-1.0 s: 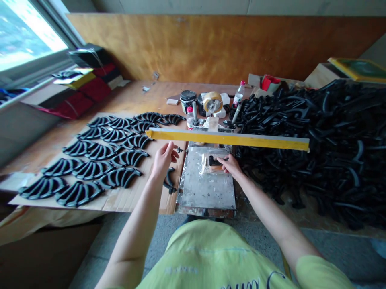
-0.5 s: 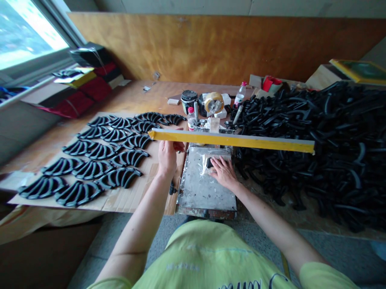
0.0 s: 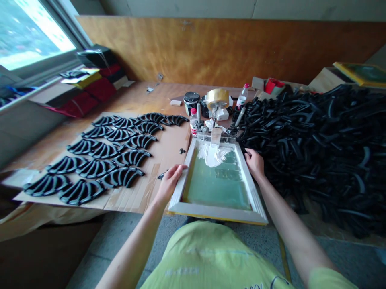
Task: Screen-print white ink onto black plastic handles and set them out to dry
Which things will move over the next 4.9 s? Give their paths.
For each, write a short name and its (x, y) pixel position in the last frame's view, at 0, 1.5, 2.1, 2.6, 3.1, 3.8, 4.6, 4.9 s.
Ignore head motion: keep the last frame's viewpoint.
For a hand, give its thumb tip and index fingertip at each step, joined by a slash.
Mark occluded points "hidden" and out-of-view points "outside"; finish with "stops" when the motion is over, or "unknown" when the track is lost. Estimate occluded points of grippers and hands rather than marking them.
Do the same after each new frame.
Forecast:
screen-printing frame with yellow edge: (217, 180) (229, 140) (226, 144) (226, 144) (218, 174) (213, 180) (230, 141) (229, 144)
small wooden squeegee: (216, 136) (216, 136) (216, 136) (216, 136) (216, 136) (217, 164) (216, 127) (216, 127)
black plastic handle: hidden (218, 164) (163, 180) (167, 181) (165, 181) (160, 181) stops
black plastic handle: hidden hidden hidden (225, 164) hidden hidden (218, 165) (215, 164)
left hand: (183, 167)/(187, 166) (177, 135)/(184, 134) (167, 179)/(174, 186) (169, 170)/(168, 179) (179, 157)/(187, 158) (189, 176)/(188, 171) (178, 136)/(184, 133) (198, 159)/(203, 162)
right hand: (242, 151)/(241, 144) (234, 155)/(234, 150) (240, 173)/(238, 172) (231, 168)/(227, 164) unknown

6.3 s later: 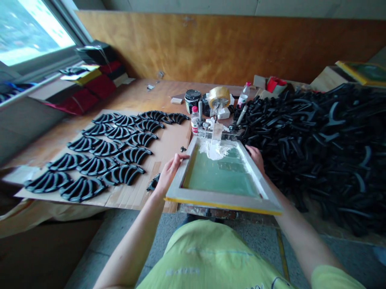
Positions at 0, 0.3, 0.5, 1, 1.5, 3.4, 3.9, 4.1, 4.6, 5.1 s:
screen-printing frame with yellow edge: (220, 173) (215, 176) (215, 177) (215, 178) (231, 144) (235, 138) (235, 138) (234, 137) (216, 178) (215, 179)
small wooden squeegee: (217, 132) (216, 139) (215, 159) (217, 161) (216, 124) (216, 124) (216, 124) (216, 124) (215, 139) (218, 160)
black plastic handle: hidden hidden hidden hidden (216, 163) (146, 192) stops
left hand: (180, 156)/(189, 158) (190, 175)/(188, 168) (190, 175)/(189, 170) (190, 174)/(189, 169) (174, 134)/(186, 134) (160, 187)/(163, 194) (172, 154)/(175, 158) (171, 130)/(185, 134) (190, 173)/(187, 166) (190, 173)/(188, 168)
right hand: (241, 152)/(239, 145) (219, 143)/(218, 136) (220, 160)/(216, 162) (216, 163)/(212, 161) unknown

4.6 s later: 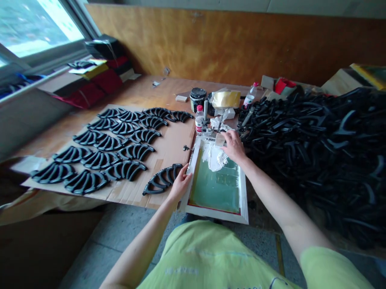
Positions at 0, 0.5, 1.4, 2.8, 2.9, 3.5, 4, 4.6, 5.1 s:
screen-printing frame with yellow edge: (218, 180) (217, 180) (241, 138) (215, 133) stops
small wooden squeegee: (220, 140) (221, 162) (222, 125) stops
black plastic handle: hidden hidden (221, 164) (146, 188) (144, 193) (138, 187) (134, 185) (141, 185) (144, 188)
nested bunch of black plastic handles: (165, 177) (165, 177) hidden hidden (161, 171) (158, 169) (157, 166) (176, 128) (178, 127)
left hand: (193, 173)/(189, 165) (192, 173)/(190, 167) (185, 131)/(192, 132) (142, 185)/(151, 186) (141, 188)/(151, 191) (152, 181)/(151, 179) (151, 178)/(154, 179) (160, 142)/(163, 141) (150, 195)/(154, 194)
right hand: (223, 145)/(223, 135) (222, 165)/(220, 167) (240, 154)/(239, 153) unknown

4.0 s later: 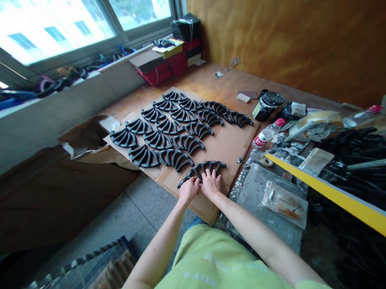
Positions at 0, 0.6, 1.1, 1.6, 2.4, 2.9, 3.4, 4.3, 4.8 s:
screen-printing frame with yellow edge: (332, 189) (332, 189) (332, 189) (332, 189) (332, 189) (358, 211) (310, 230) (270, 214) (271, 217)
small wooden squeegee: (315, 161) (315, 161) (315, 161) (315, 161) (315, 161) (315, 161) (315, 161) (322, 226) (367, 251)
black plastic handle: (184, 181) (192, 188) (188, 187) (218, 179) hidden hidden hidden (325, 268) (325, 268)
black plastic handle: hidden hidden hidden hidden (296, 202) (282, 201) hidden hidden hidden
nested bunch of black plastic handles: (206, 169) (233, 133) stops
left hand: (198, 179)/(198, 180) (220, 147)/(221, 145) (191, 194)/(193, 194) (216, 186)/(215, 180) (266, 190)/(255, 182) (311, 169)/(296, 165) (284, 193)/(274, 189) (251, 200)/(245, 188) (255, 202)/(247, 189)
right hand: (200, 184)/(202, 176) (224, 139)/(229, 136) (221, 143)/(224, 136) (320, 225)/(313, 216) (291, 207)/(289, 195) (286, 210)/(278, 199) unknown

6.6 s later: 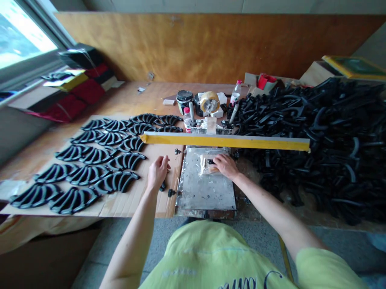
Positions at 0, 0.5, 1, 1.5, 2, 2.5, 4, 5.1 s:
screen-printing frame with yellow edge: (220, 141) (222, 140) (213, 179) (211, 178) (212, 180) (222, 148) (225, 143) (212, 177)
small wooden squeegee: (211, 125) (211, 125) (211, 125) (207, 160) (211, 160) (208, 127) (208, 127) (208, 156)
black plastic handle: (212, 162) (208, 163) hidden hidden hidden (214, 164) hidden (149, 186)
left hand: (167, 158)/(169, 163) (166, 130)/(175, 133) (178, 170)/(182, 169) (185, 179)/(183, 173) (185, 178)/(183, 172) (162, 138)/(176, 136) unknown
right hand: (215, 165)/(216, 163) (213, 167)/(209, 165) (239, 144)/(235, 139) (214, 161)/(211, 163) (210, 162)/(206, 161) (230, 147)/(230, 146) (216, 166)/(211, 164) (212, 158)/(209, 159)

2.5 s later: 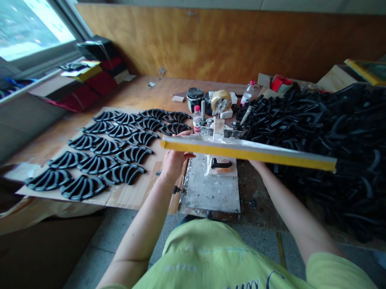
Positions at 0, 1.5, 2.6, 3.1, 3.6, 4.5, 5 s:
screen-printing frame with yellow edge: (232, 149) (234, 145) (218, 178) (218, 178) (228, 158) (235, 143) (235, 143)
small wooden squeegee: (219, 128) (219, 128) (217, 157) (221, 165) (224, 129) stops
black plastic handle: (221, 165) hidden (156, 181) stops
black plastic handle: hidden (218, 163) hidden hidden hidden (152, 189) (151, 187)
right hand: (239, 149)/(239, 147) (223, 167)/(218, 164) (220, 158)/(217, 160) (220, 165)/(216, 165) (244, 146)/(242, 145) (303, 147)/(304, 143) (228, 168)/(222, 164)

